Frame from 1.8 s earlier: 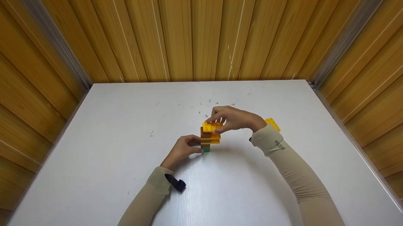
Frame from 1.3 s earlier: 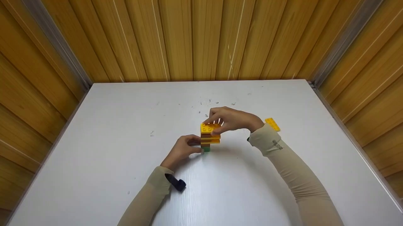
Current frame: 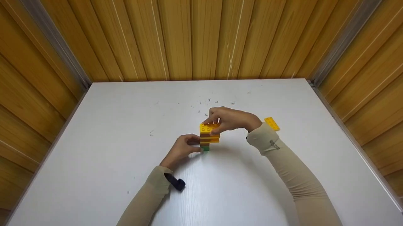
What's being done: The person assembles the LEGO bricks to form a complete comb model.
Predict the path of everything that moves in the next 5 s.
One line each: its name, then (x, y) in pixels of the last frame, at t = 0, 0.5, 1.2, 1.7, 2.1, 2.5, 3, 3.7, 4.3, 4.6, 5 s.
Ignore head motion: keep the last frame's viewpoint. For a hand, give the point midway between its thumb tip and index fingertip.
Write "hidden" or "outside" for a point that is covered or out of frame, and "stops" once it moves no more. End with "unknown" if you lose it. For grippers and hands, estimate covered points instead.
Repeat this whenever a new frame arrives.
right hand: (211, 131) (211, 131) (211, 131) (211, 132) (213, 132) (219, 131) (230, 128) (249, 125) (261, 131) (265, 134) (270, 139)

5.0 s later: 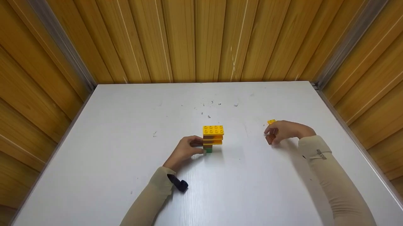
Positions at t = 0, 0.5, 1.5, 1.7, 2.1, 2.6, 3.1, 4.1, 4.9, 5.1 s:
brown LEGO brick: (271, 139) (270, 138) (259, 133) (256, 131) (251, 127) (242, 123) (234, 121) (220, 121) (210, 124) (210, 125)
right hand: (273, 142) (272, 143) (261, 136) (257, 135) (252, 132) (242, 128) (235, 128) (220, 125) (211, 130) (210, 130)

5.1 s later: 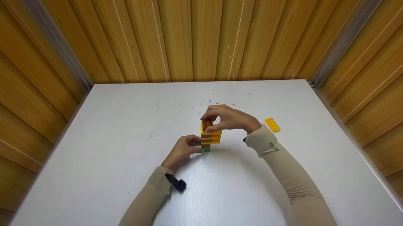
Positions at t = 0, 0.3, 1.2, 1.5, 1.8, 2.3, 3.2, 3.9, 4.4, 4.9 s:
right hand: (207, 129) (207, 130) (207, 131) (208, 132) (207, 132) (207, 132) (207, 131) (219, 127) (237, 121) (253, 116)

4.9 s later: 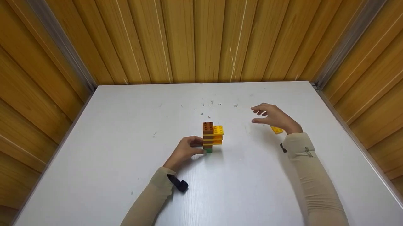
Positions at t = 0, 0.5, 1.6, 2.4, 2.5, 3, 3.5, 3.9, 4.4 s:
yellow LEGO plate: (276, 129) (276, 129) (274, 127) (271, 127) (270, 127) (268, 128) (262, 126) (254, 123) (244, 121)
right hand: (255, 118) (267, 119) (276, 126) (273, 129) (272, 129) (271, 130) (264, 128) (257, 126) (245, 125)

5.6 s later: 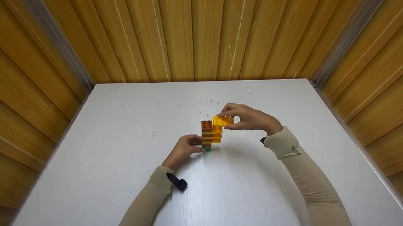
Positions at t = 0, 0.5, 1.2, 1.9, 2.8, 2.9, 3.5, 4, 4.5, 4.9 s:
LEGO comb assembly with green base: (209, 136) (209, 136) (209, 137) (209, 137) (209, 136) (210, 135) (210, 134) (210, 132) (211, 129) (209, 123)
yellow LEGO plate: (213, 130) (212, 132) (212, 133) (212, 133) (212, 133) (212, 133) (212, 132) (212, 130) (213, 126) (212, 116)
brown LEGO brick: (207, 126) (205, 128) (207, 130) (207, 130) (207, 131) (207, 131) (207, 129) (207, 126) (209, 123) (207, 113)
yellow LEGO plate: (223, 121) (216, 123) (212, 122) (212, 123) (212, 124) (212, 123) (212, 122) (212, 118) (215, 116) (212, 106)
left hand: (207, 148) (207, 147) (208, 147) (207, 147) (207, 147) (208, 147) (208, 147) (208, 145) (208, 141) (209, 137)
right hand: (225, 126) (218, 126) (214, 127) (214, 128) (214, 128) (214, 128) (215, 125) (218, 121) stops

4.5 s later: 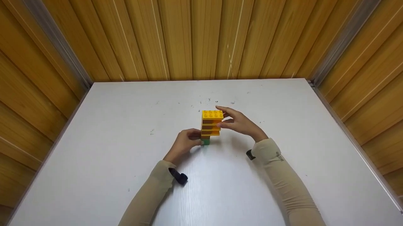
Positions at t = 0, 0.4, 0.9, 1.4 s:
LEGO comb assembly with green base: (209, 127) (208, 121) (207, 117) (207, 115)
yellow LEGO plate: (211, 125) (210, 115) (210, 106) (209, 104)
brown LEGO brick: (207, 122) (206, 111) (205, 102) (205, 100)
yellow LEGO plate: (213, 115) (210, 105) (210, 97) (209, 97)
left hand: (206, 140) (207, 135) (206, 129) (207, 127)

